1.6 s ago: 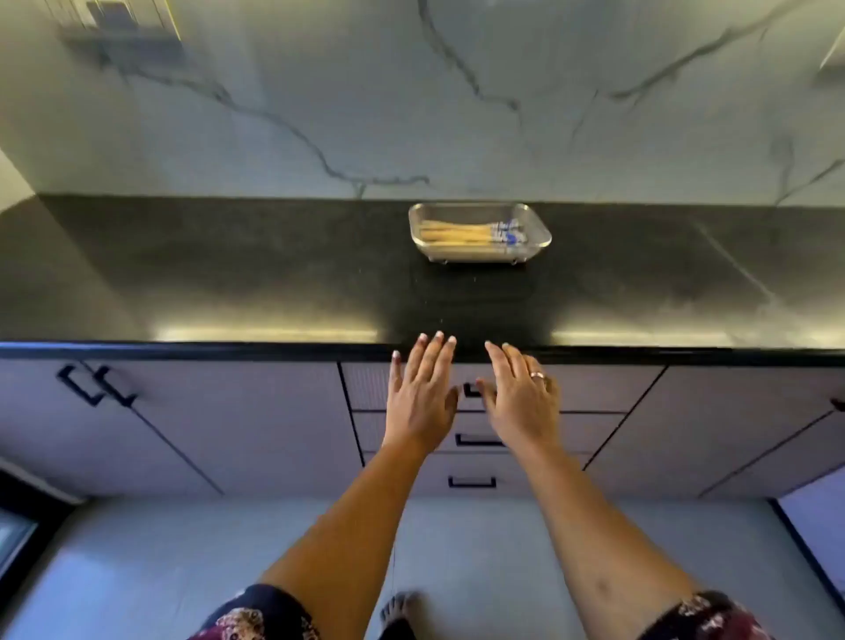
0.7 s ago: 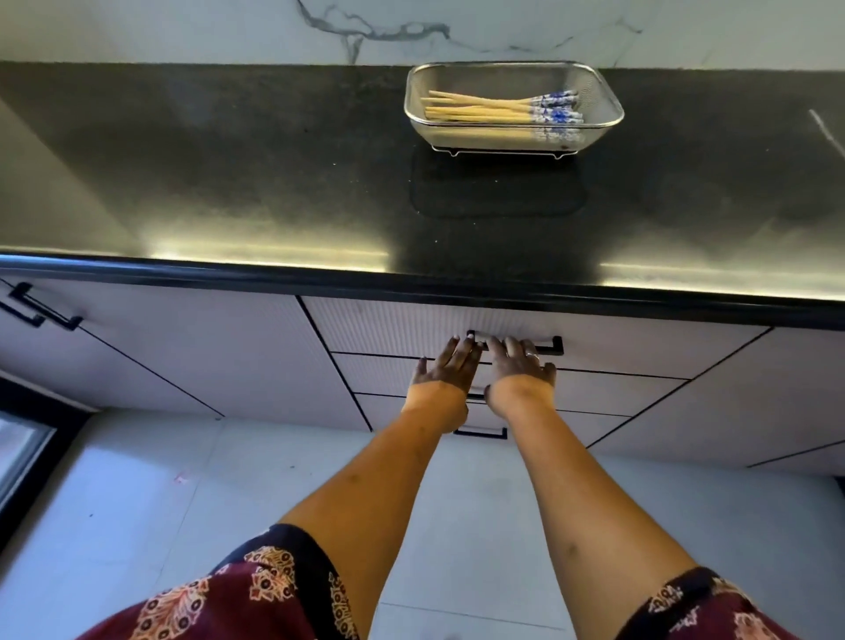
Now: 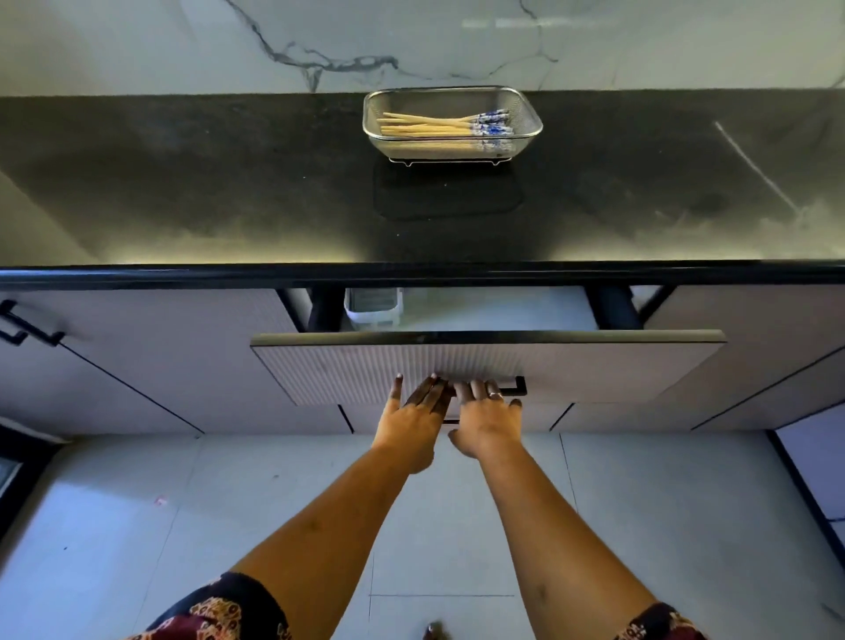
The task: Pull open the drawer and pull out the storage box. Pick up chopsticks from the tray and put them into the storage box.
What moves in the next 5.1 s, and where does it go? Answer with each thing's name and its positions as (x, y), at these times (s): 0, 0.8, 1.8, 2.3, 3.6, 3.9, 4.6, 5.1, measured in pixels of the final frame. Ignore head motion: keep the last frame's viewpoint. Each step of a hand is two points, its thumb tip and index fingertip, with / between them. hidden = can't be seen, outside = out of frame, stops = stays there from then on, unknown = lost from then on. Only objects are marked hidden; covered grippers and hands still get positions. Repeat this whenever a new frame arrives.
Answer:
wide drawer with ribbed front and black handle: (486, 354) (483, 448) (533, 290) stops
white slotted plastic storage box: (374, 309) (374, 309) (375, 410) (373, 415) (279, 522) hidden hidden hidden
left hand: (427, 429)/(448, 376) (356, 582)/(367, 497) (266, 591)/(293, 571) (315, 510)/(320, 500) (159, 288)/(185, 278) (81, 212)/(107, 211) (298, 120)/(311, 122) (411, 105)/(423, 96)
right hand: (453, 429)/(457, 378) (443, 601)/(444, 498) (361, 587)/(370, 511) (357, 510)/(375, 519) (223, 312)/(230, 303) (140, 237)/(158, 228) (347, 112)/(357, 114) (437, 115)/(443, 121)

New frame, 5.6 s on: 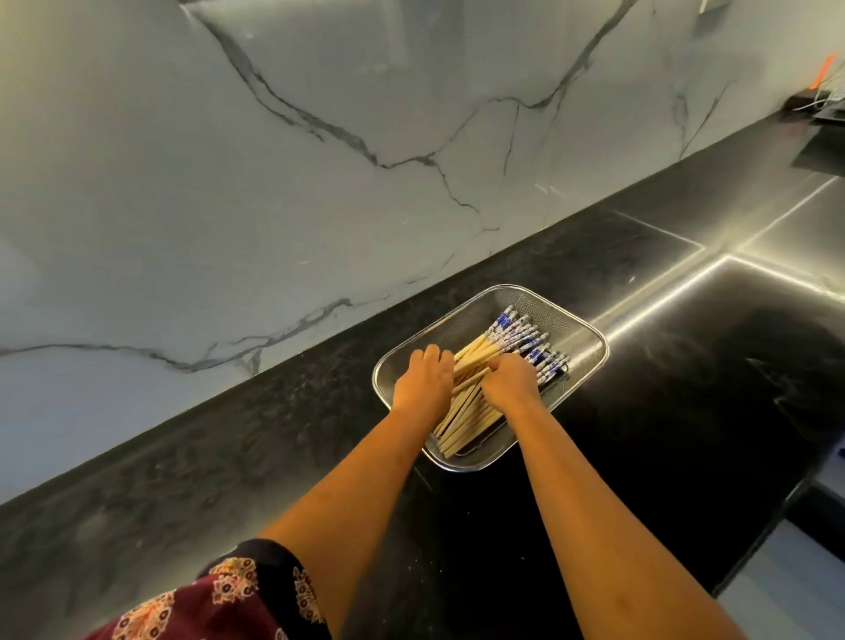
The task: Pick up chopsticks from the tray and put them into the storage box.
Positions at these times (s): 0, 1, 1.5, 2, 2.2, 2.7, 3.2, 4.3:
bunch of wooden chopsticks with blue patterned ends: hidden (451, 347) (473, 345) (503, 360) (499, 364) (504, 357) (471, 486) outside
left hand: (446, 382)/(448, 359) (451, 371)/(463, 371) (465, 369)/(477, 373) (450, 388)/(439, 379) (445, 362)/(444, 365) (487, 361)/(488, 374) (390, 344)/(401, 332) outside
right hand: (499, 381)/(487, 379) (473, 359)/(469, 364) (473, 326)/(468, 323) (498, 337)/(492, 336) (496, 349)/(488, 349) (500, 320)/(488, 314) (444, 450)/(432, 460) outside

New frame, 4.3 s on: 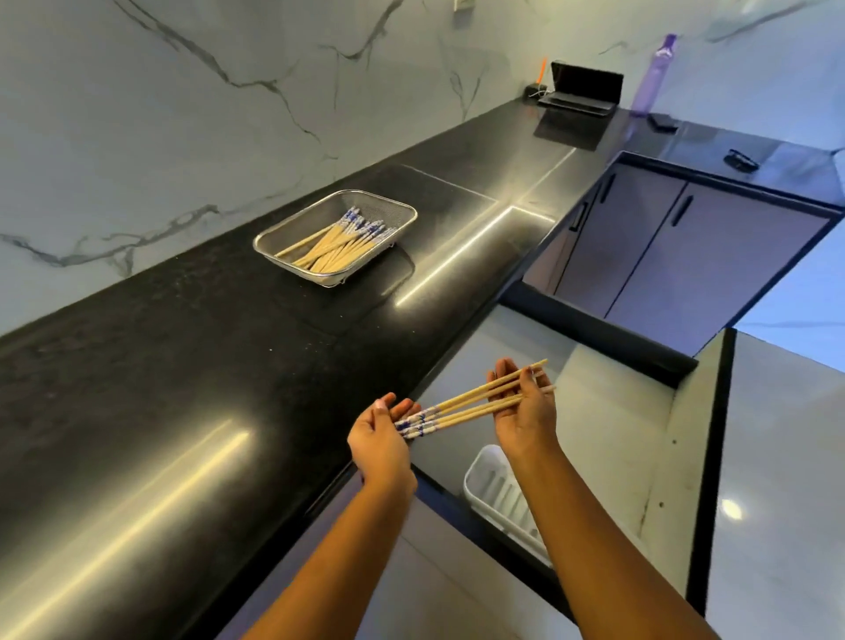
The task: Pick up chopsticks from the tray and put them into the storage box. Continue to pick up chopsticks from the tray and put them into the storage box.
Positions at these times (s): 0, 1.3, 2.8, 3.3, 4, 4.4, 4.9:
bunch of wooden chopsticks with blue patterned ends: (473, 402) (565, 526) (570, 545) (555, 539) hidden hidden hidden
left hand: (377, 405)/(391, 399) (477, 486)/(480, 471) (483, 509)/(487, 466) (418, 381)/(416, 341) (279, 263)/(286, 247) (278, 246)/(286, 242) (296, 252)/(302, 253)
right hand: (523, 366)/(514, 358) (524, 532)/(520, 535) (517, 499)/(511, 498) (430, 370)/(426, 360) (326, 258)/(319, 246) (322, 248)/(312, 239) (307, 247)/(299, 245)

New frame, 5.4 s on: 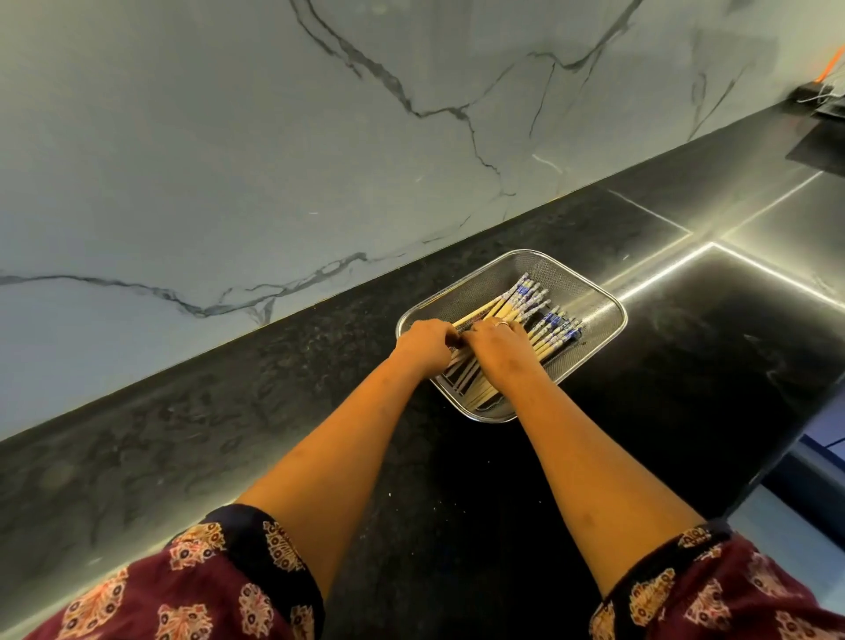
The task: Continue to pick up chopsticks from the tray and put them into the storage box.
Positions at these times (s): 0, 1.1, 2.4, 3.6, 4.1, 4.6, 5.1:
bunch of wooden chopsticks with blue patterned ends: (496, 335) (467, 301) (414, 479) outside outside outside outside
left hand: (442, 348)/(459, 337) (475, 298)/(492, 310) (429, 471)/(449, 469) outside outside outside outside
right hand: (469, 341)/(461, 340) (472, 247)/(460, 244) (432, 353)/(425, 337) outside outside outside outside

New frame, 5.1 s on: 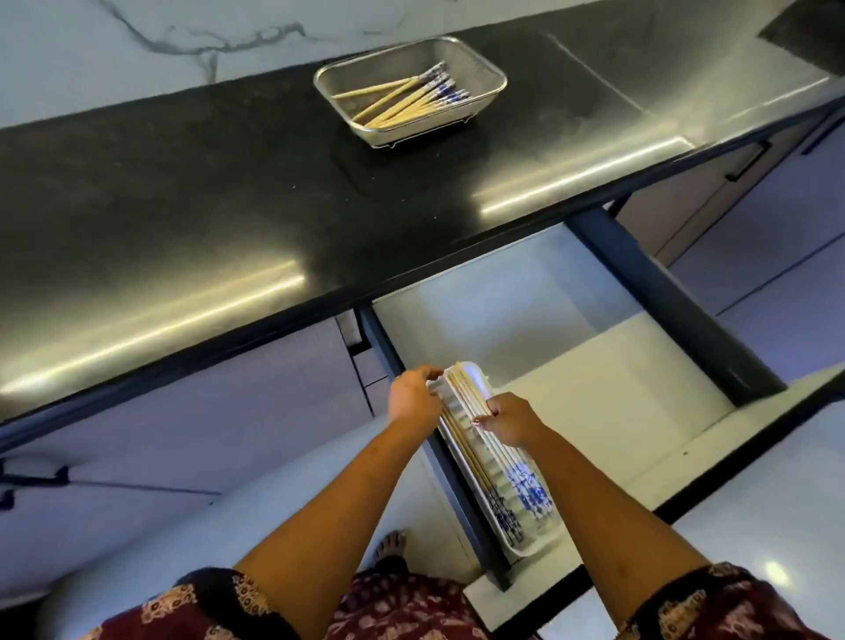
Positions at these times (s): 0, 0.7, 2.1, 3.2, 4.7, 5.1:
bunch of wooden chopsticks with blue patterned ends: (498, 442) (506, 465) (510, 468) (541, 498) hidden hidden
bunch of wooden chopsticks with blue patterned ends: hidden hidden hidden hidden (355, 51) (387, 53)
left hand: (432, 393)/(438, 371) (456, 436)/(446, 400) (490, 484)/(480, 442) (457, 431)/(441, 388) (277, 125)/(284, 106) (344, 84)/(356, 81)
right hand: (474, 420)/(494, 427) (487, 425)/(477, 433) (485, 438)/(480, 441) (475, 402)/(460, 398) (301, 91)/(304, 85) (383, 78)/(391, 77)

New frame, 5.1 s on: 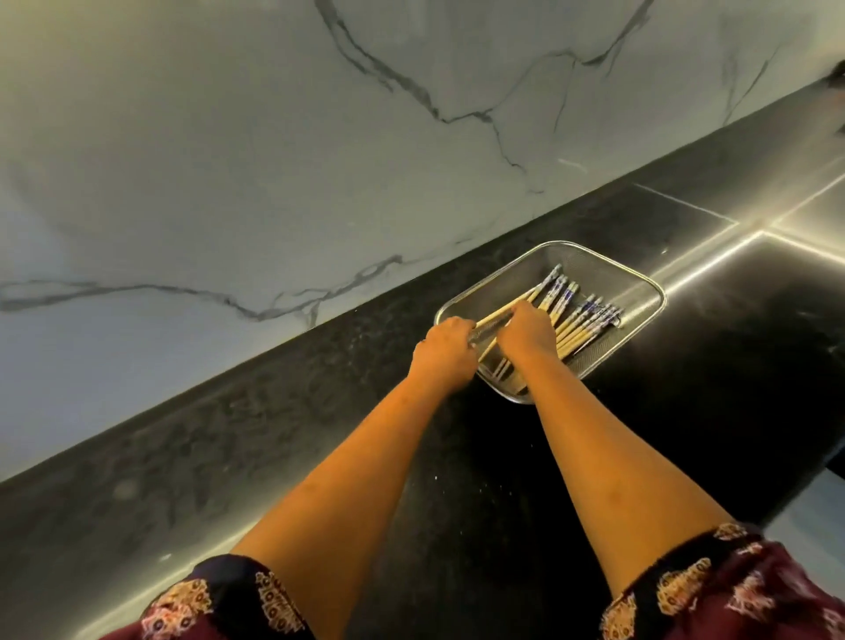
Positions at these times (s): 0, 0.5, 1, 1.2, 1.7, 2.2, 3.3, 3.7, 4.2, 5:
bunch of wooden chopsticks with blue patterned ends: (518, 303) (520, 300) (516, 284) (506, 298) (453, 323) (324, 404) outside outside outside outside
left hand: (471, 344)/(479, 331) (483, 340)/(481, 327) (481, 330)/(478, 321) (464, 329)/(464, 330) (453, 340)/(447, 322) (297, 374)/(319, 372) outside outside outside outside
right hand: (511, 324)/(515, 315) (501, 309)/(525, 290) (511, 295)/(489, 291) (498, 287)/(495, 286) (465, 304)/(459, 299) (435, 362)/(465, 344) outside outside outside outside

